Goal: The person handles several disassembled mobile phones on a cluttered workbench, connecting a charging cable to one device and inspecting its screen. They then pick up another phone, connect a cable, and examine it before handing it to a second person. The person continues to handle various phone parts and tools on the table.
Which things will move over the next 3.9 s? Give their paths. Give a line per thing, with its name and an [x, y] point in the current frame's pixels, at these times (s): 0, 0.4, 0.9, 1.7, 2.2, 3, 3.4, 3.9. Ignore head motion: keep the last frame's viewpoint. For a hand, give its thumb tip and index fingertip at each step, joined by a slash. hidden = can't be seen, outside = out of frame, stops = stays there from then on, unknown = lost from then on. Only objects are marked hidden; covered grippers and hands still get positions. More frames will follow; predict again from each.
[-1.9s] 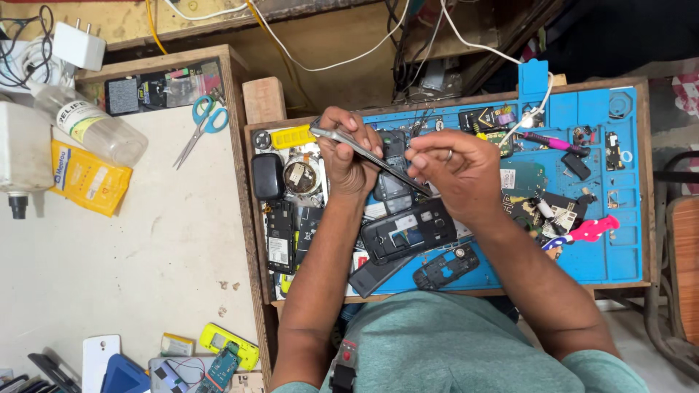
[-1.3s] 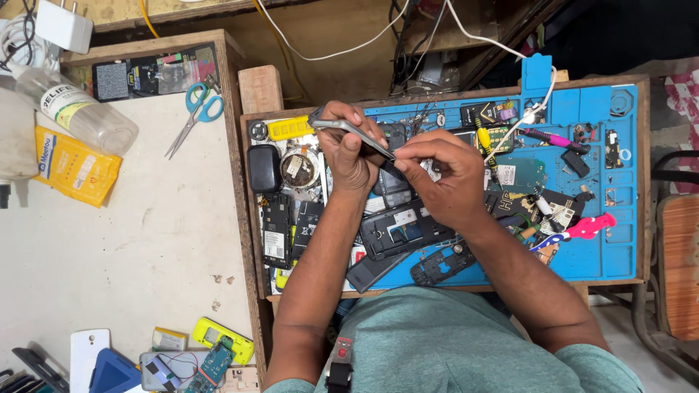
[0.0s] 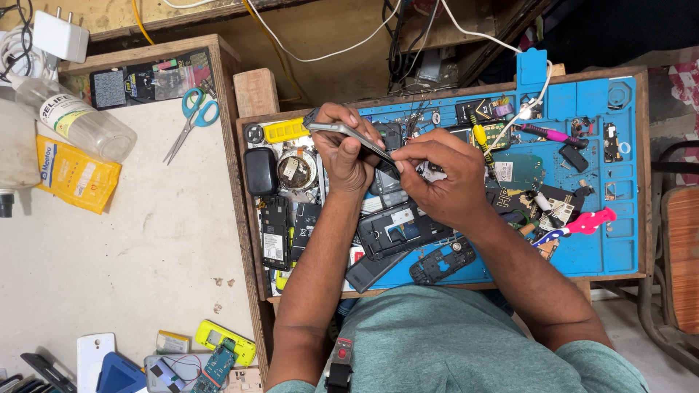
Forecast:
left hand: [351, 144]/[349, 124] [362, 146]/[351, 124] [369, 137]/[348, 115] [340, 144]/[346, 121] [341, 148]/[347, 122] [352, 153]/[350, 127] [364, 155]/[352, 126] [378, 155]/[352, 134]
right hand: [397, 162]/[397, 153] [403, 164]/[402, 154] [405, 162]/[400, 153] [417, 154]/[409, 151] [409, 170]/[397, 163] [402, 169]/[418, 165] [407, 175]/[417, 172] [406, 163]/[420, 173]

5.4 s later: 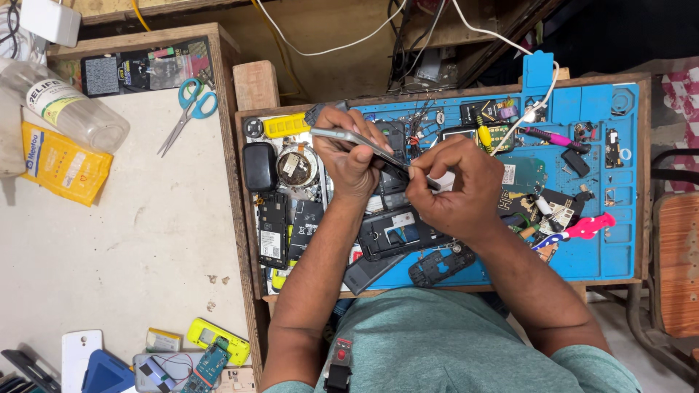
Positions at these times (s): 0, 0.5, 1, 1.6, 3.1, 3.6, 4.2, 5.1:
silver-edged smartphone: [374, 151] [371, 149] [371, 148] [378, 149] [377, 149] [379, 152] [378, 155] [369, 136]
left hand: [365, 150]/[351, 130] [347, 139]/[354, 122] [355, 141]/[356, 122] [377, 148]/[355, 125] [374, 146]/[356, 124] [374, 151]/[360, 123] [369, 153]/[361, 123] [345, 122]/[338, 107]
right hand: [412, 168]/[437, 170] [405, 167]/[426, 167] [404, 167]/[426, 167] [410, 173]/[427, 172] [407, 166]/[411, 160] [408, 166]/[409, 166] [403, 169]/[403, 169] [534, 165]/[537, 162]

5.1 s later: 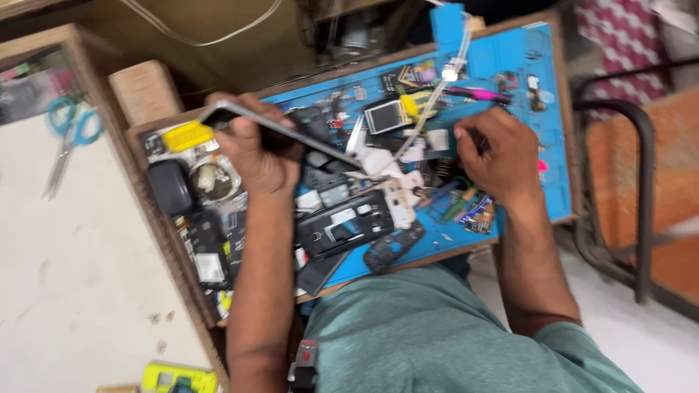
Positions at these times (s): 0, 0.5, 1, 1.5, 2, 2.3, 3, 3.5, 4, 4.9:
silver-edged smartphone: [278, 133] [285, 133] [304, 145] [311, 147] stops
left hand: [244, 124]/[236, 105] [246, 117]/[244, 102] [287, 142]/[273, 122] [306, 141]/[281, 126] [306, 138]/[278, 122] stops
right hand: [459, 129]/[462, 126] [484, 124]/[491, 118] [338, 153]/[331, 141] [344, 151]/[345, 142] [343, 155]/[343, 140] stops

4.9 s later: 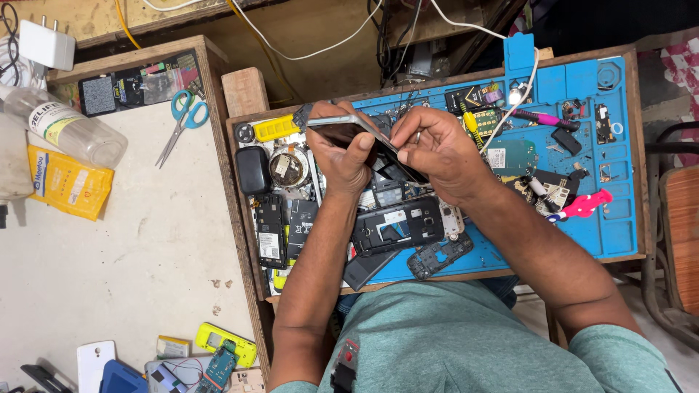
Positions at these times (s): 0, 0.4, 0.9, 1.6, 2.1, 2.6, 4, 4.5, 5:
silver-edged smartphone: [371, 145] [372, 146] [373, 145] [351, 127] [349, 121] [358, 118] [367, 112] [366, 120] [366, 120]
white charging cable: [499, 36] [499, 36] [499, 36] [499, 36] [498, 41] [493, 45] [464, 50] [455, 47] [452, 48]
left hand: [369, 136]/[347, 121] [369, 136]/[347, 121] [371, 137]/[347, 120] [313, 101]/[316, 98] [310, 100]/[311, 89] [323, 103]/[316, 87] [376, 126]/[358, 90] [378, 132]/[364, 101] [378, 132]/[364, 99]
right hand: [400, 157]/[400, 143] [401, 158]/[400, 142] [403, 157]/[404, 143] [410, 158]/[407, 133] [411, 158]/[422, 145] [423, 147]/[434, 142] [412, 120]/[411, 98] [413, 131]/[409, 113] [412, 129]/[406, 116]

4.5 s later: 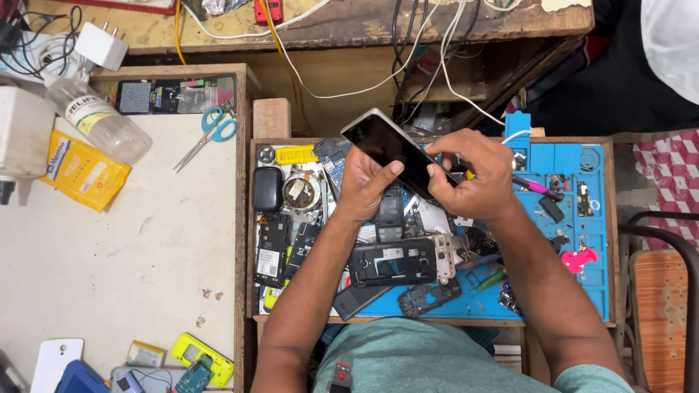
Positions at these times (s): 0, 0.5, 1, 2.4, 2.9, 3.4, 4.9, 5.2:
silver-edged smartphone: [393, 153] [393, 153] [395, 153] [399, 144] [495, 82] [623, 31] [577, 60] [570, 64]
white charging cable: [475, 106] [472, 107] [472, 104] [452, 100] [443, 83] [448, 104] [430, 80] [414, 88]
left hand: [401, 165]/[392, 139] [400, 166]/[392, 138] [402, 166]/[394, 139] [400, 154]/[388, 127] [413, 158]/[416, 148] [419, 161]/[419, 154] [381, 185]/[380, 176] [354, 224]/[354, 205]
right hand: [434, 166]/[434, 150] [433, 164]/[431, 152] [438, 165]/[435, 154] [426, 171]/[430, 155] [515, 116]/[492, 102] [610, 71]/[594, 61] [609, 66]/[566, 32] [596, 66]/[561, 33]

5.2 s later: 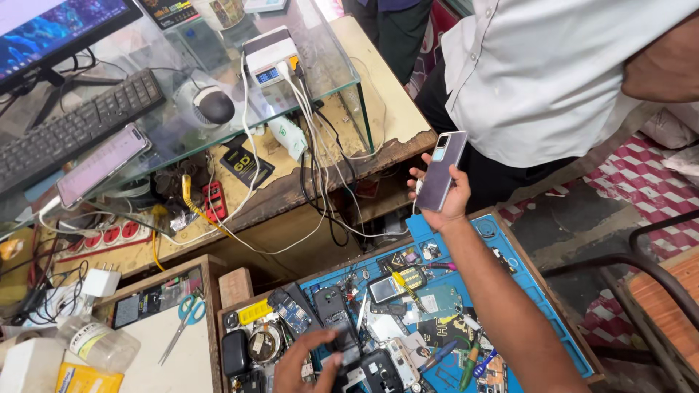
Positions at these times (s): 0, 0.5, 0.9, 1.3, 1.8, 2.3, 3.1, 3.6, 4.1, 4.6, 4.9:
silver-edged smartphone: [440, 171] [434, 170] [427, 169] [427, 164] [420, 168] [420, 171] [405, 175] [399, 178] [394, 184] stops
white charging cable: [349, 227] [346, 221] [347, 222] [357, 209] [359, 213] [361, 215] [356, 200] [354, 193] stops
left hand: [336, 357]/[330, 339] [295, 372]/[290, 351] [283, 379]/[274, 359] [240, 370]/[225, 354] [227, 361]/[217, 351] [229, 365]/[219, 356] [226, 364]/[219, 356] [228, 362]/[219, 355] stops
right hand: [454, 167]/[424, 157] [445, 165]/[423, 163] [429, 167]/[425, 162] [413, 177]/[436, 159] [403, 189]/[437, 163] [404, 191]/[437, 164] [399, 198]/[426, 163] [400, 198]/[423, 167] [399, 196]/[418, 174] [394, 201]/[418, 178] [389, 201]/[417, 179]

